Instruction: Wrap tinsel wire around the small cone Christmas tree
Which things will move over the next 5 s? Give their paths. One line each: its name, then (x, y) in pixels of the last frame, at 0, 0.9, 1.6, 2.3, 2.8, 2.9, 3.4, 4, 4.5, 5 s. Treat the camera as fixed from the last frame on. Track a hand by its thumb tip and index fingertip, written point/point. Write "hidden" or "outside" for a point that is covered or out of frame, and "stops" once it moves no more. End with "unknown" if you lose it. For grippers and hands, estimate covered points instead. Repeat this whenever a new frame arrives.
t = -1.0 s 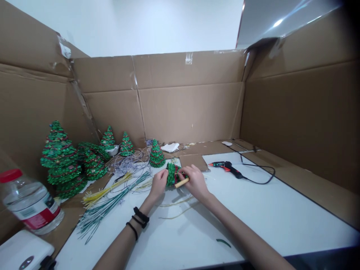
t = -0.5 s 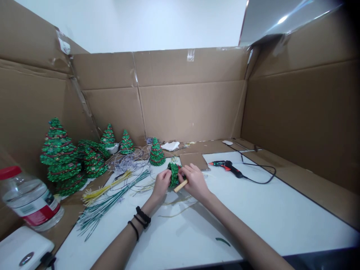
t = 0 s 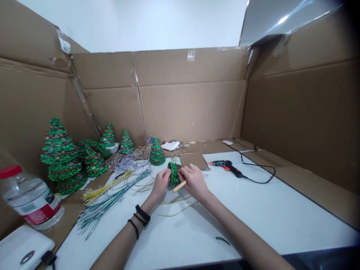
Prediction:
wooden-handled craft tool: (180, 185) (185, 180) (184, 181) (182, 186) (187, 182) (184, 185) (182, 187) (190, 173) stops
left hand: (172, 169)/(169, 177) (176, 172)/(174, 178) (178, 173)/(175, 178) (179, 175)/(178, 177) (178, 177)/(179, 179) (177, 178)/(177, 179) (177, 178)/(177, 179) (165, 178)/(166, 180) (173, 175)/(174, 178) (173, 176)/(172, 180)
right hand: (180, 173)/(180, 176) (184, 170)/(186, 173) (183, 170)/(185, 174) (185, 176)/(178, 171) (188, 172)/(181, 168) (185, 173)/(178, 170) (182, 174)/(176, 171) (187, 165)/(190, 170) stops

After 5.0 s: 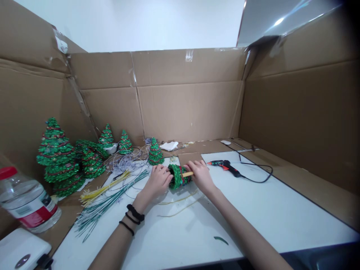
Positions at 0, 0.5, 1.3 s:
wooden-handled craft tool: (188, 174) (192, 187) (192, 178)
right hand: (186, 165)/(188, 170) (188, 171)/(180, 168) (186, 173)/(192, 180)

